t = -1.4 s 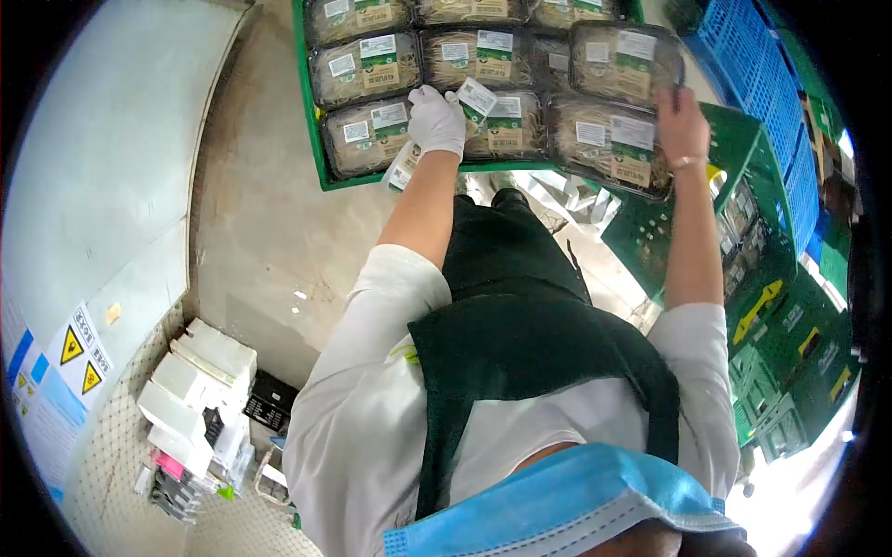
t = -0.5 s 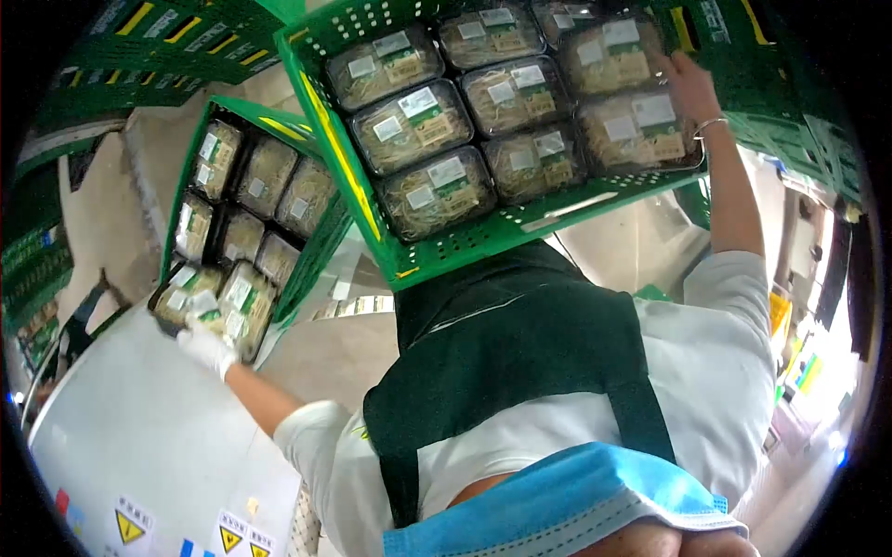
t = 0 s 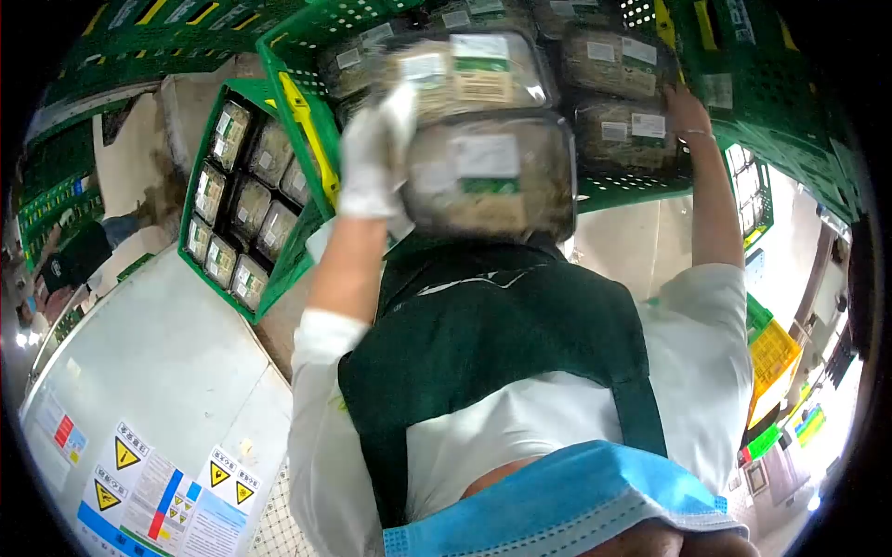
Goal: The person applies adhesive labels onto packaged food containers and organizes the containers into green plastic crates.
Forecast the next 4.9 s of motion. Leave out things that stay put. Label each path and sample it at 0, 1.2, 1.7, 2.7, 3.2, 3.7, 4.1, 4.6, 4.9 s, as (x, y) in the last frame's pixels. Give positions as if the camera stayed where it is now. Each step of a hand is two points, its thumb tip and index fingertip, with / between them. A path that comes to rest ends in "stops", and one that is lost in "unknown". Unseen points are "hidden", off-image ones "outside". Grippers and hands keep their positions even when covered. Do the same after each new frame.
strip of adhesive labels: (404, 118) (279, 374) (273, 357) (238, 268) (233, 257) (263, 212) (359, 105) (334, 160) (254, 319)
black tray of bean sprouts: (460, 72) hidden hidden hidden hidden (505, 83) (505, 83) (505, 83) hidden
black tray of bean sprouts: (488, 177) hidden hidden hidden hidden (518, 160) (518, 160) (518, 160) hidden
black tray of bean sprouts: (220, 260) (220, 260) (170, 258) hidden hidden (421, 108) (421, 108) hidden hidden
black tray of bean sprouts: (248, 281) (248, 281) (205, 299) hidden hidden (428, 180) (428, 180) (428, 180) hidden
black tray of bean sprouts: (197, 240) (197, 240) (197, 240) (197, 240) (197, 244) (224, 193) (326, 64) (305, 88) hidden
black tray of bean sprouts: (209, 192) (209, 192) (209, 192) (209, 192) (213, 199) (278, 135) (479, 26) (393, 41) hidden
black tray of bean sprouts: (230, 135) (230, 135) (230, 135) (230, 135) (227, 145) (315, 85) (609, 21) (486, 18) hidden
left hand: (396, 117)/(396, 111) (265, 373)/(275, 369) (259, 354)/(268, 350) (209, 259)/(212, 254) (212, 252)/(212, 247) unknown
right hand: (667, 96)/(671, 82) (229, 258)/(236, 240) (164, 252)/(170, 231) (189, 192)/(191, 181) (211, 170)/(215, 161) unknown

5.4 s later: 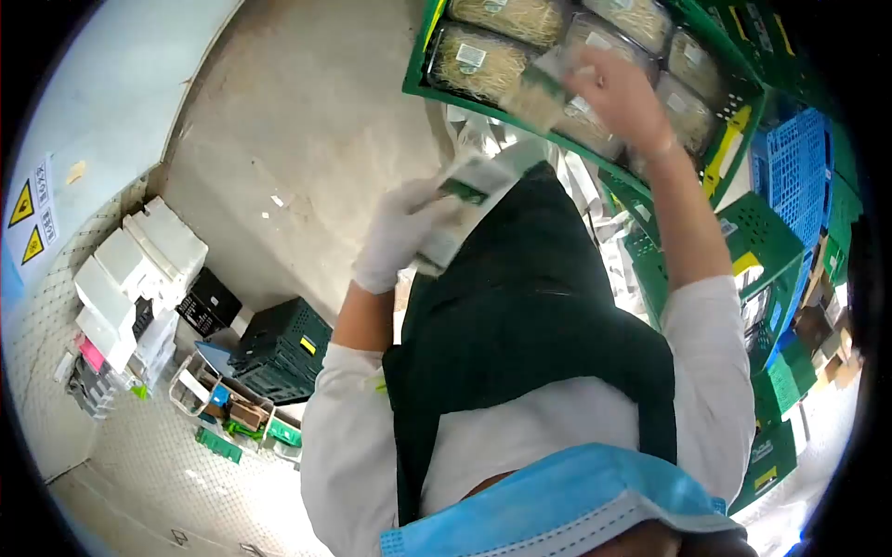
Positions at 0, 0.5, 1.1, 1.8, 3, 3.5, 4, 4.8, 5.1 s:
strip of adhesive labels: (463, 202) (474, 153) (465, 113) (521, 67) (601, 95) (614, 114) (570, 126) (542, 138) (583, 150)
left hand: (458, 204)/(461, 196) (466, 149)/(466, 135) (462, 111)/(463, 112) (525, 73)/(517, 77) (604, 94)/(594, 95) (614, 109)/(604, 102) (564, 127)/(558, 124) (539, 140)/(538, 142) (581, 148)/(578, 150)
right hand: (560, 94)/(561, 80) (513, 108)/(511, 87) (533, 11)/outside (553, 27)/(554, 18) (654, 24)/(660, 18) (634, 106)/(631, 100) (627, 74)/(638, 49) (619, 128)/(622, 108) (621, 129)/(630, 106)

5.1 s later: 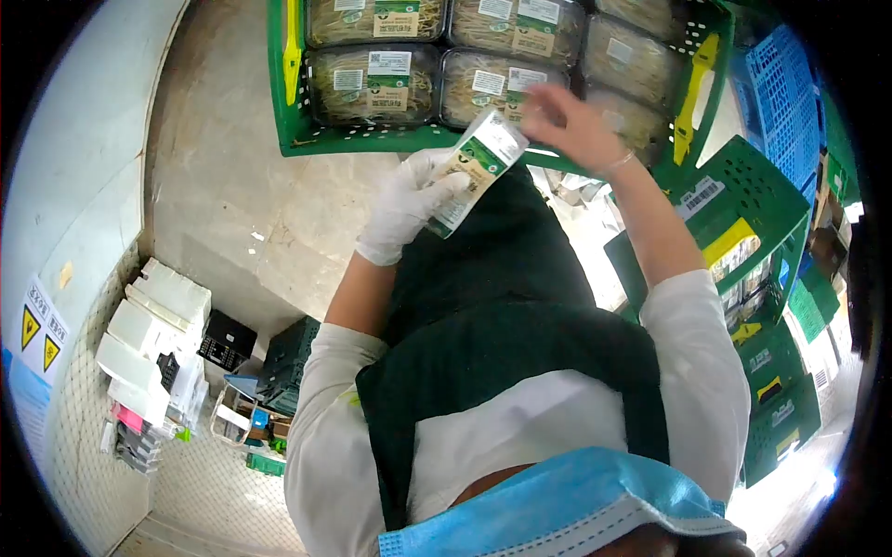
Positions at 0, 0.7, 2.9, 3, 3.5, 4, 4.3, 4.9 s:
strip of adhesive labels: (474, 170) (514, 171) (443, 83) (467, 65) (471, 59) (483, 37) outside (812, 373)
black tray of bean sprouts: (627, 123) (627, 123) (627, 123) (627, 123) (618, 131) (730, 289) (763, 399) (727, 333)
black tray of bean sprouts: (630, 60) (630, 60) (630, 60) (630, 60) (631, 58) (822, 239) (806, 403) (760, 327)
black tray of bean sprouts: (516, 21) (516, 21) (516, 21) (516, 21) (516, 21) (526, 11) outside (823, 358)
black tray of bean sprouts: (502, 91) (502, 91) (502, 91) (502, 91) (502, 91) (512, 93) (537, 55) (789, 355)
left hand: (466, 172)/(470, 169) (508, 170)/(503, 173) (429, 73)/(442, 76) (455, 52)/(449, 59) (475, 46)/(445, 45) (484, 35)/(449, 30) outside (815, 368)/(819, 375)
right hand: (528, 120)/(537, 83) (659, 138)/(651, 122) (679, 18)/(699, 11) (666, 58)/(688, 61) (665, 90)/(675, 98) (818, 331)/(815, 316) (803, 441)/(797, 440) (753, 303)/(751, 301)

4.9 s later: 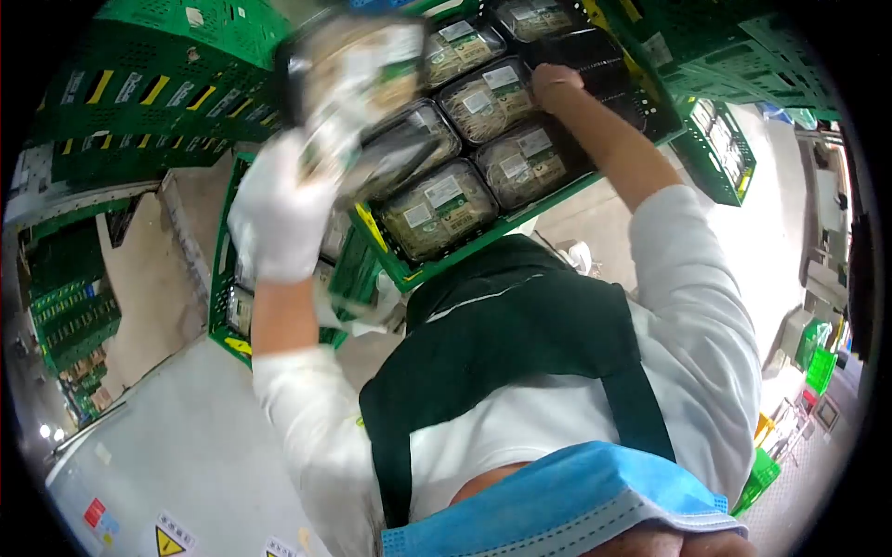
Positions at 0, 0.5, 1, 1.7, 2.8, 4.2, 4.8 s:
strip of adhesive labels: (328, 153) (363, 153) (441, 146) (311, 449) (226, 378) (208, 319) (139, 221)
black tray of bean sprouts: (613, 118) (611, 121) (409, 20) stops
black tray of bean sprouts: (585, 63) (561, 54) stops
black tray of bean sprouts: (355, 70) (500, 80) stops
black tray of bean sprouts: (390, 160) (535, 160) (536, 158) hidden hidden hidden (330, 76)
black tray of bean sprouts: (296, 359) (296, 359) (296, 359) (296, 359) (266, 175) hidden (256, 139)
black tray of bean sprouts: (269, 338) (269, 338) (269, 338) (269, 338) (206, 100) hidden (238, 102)
black tray of bean sprouts: (245, 323) (245, 323) (245, 323) (245, 323) (245, 323) (202, 308) (141, 170)
black tray of bean sprouts: (238, 315) (238, 315) (238, 315) (238, 315) (238, 315) (190, 249) (189, 61)
black tray of bean sprouts: (249, 268) (249, 268) (249, 268) (249, 268) (249, 268) (193, 198) (256, 7)
left hand: (326, 144)/(311, 144) (461, 140)/(486, 123) (455, 114)/(459, 113) (295, 444)/(300, 442) (227, 383)/(230, 375) (197, 323)/(200, 320) (133, 194)/(131, 199)
right hand: (544, 84)/(550, 82) (588, 177)/(580, 115) (581, 179)/(544, 118) (231, 271)/(217, 257) (219, 128)/(224, 117) (185, 233)/(184, 227) (203, 28)/(203, 18)

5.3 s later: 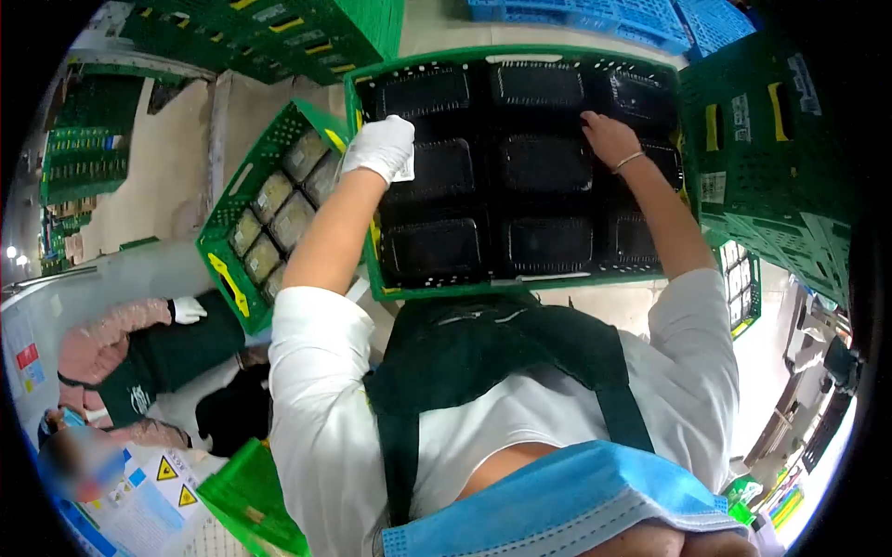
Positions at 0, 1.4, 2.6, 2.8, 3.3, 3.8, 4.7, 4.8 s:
strip of adhesive labels: (401, 160) (338, 435) (390, 472) (411, 480) (417, 494) (393, 470) stops
green crate with yellow handles: (276, 216) (276, 216) (276, 216) (276, 216) (276, 216) (430, 406) stops
left hand: (404, 138)/(398, 137) (331, 429)/(337, 426) (385, 473)/(389, 471) (405, 480)/(410, 478) (414, 494)/(415, 486) (383, 464)/(383, 459) (389, 461)/(387, 455) (390, 461)/(388, 456)
right hand: (585, 130)/(587, 122) (335, 432)/(331, 421) (389, 376)/(382, 366) (372, 374)/(371, 364) (368, 463)/(364, 457) (433, 447)/(436, 437) stops

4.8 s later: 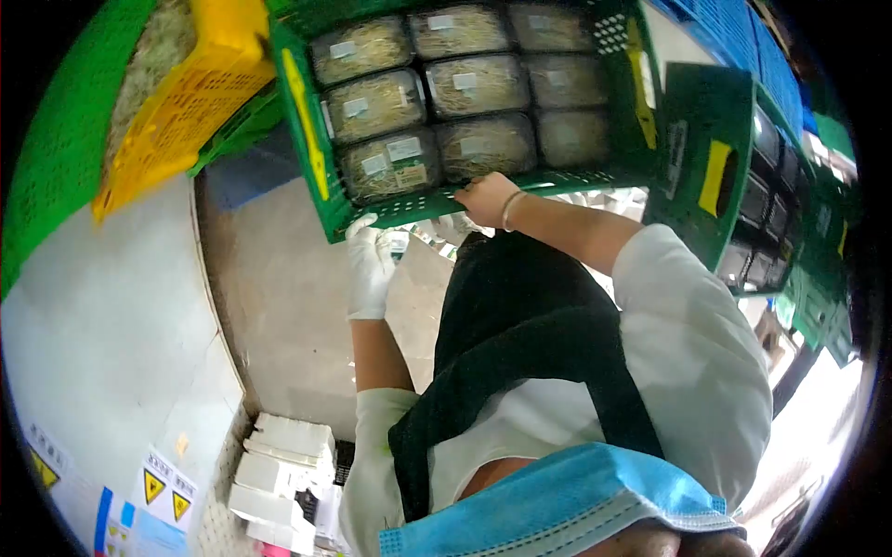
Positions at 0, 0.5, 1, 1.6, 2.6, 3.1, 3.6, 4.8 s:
strip of adhesive labels: (396, 244) (396, 253) (393, 257) (401, 256) (406, 262) (409, 265) (506, 316) (457, 254)
green crate with yellow handles: (467, 95) (470, 89) (463, 92) (466, 91) (457, 101) (472, 112) (483, 106) (483, 106)
left hand: (385, 238)/(383, 228) (378, 239)/(378, 238) (379, 243)/(379, 237) (382, 235)/(367, 222) (408, 263)/(401, 263) (399, 260)/(400, 254) (484, 311)/(485, 303) (447, 265)/(451, 260)
right hand: (471, 208)/(465, 201) (466, 213)/(465, 201) (465, 215)/(459, 194) (466, 215)/(463, 199) (483, 220)/(473, 210) (470, 224)/(466, 221) (504, 315)/(486, 286) (487, 83)/(484, 57)

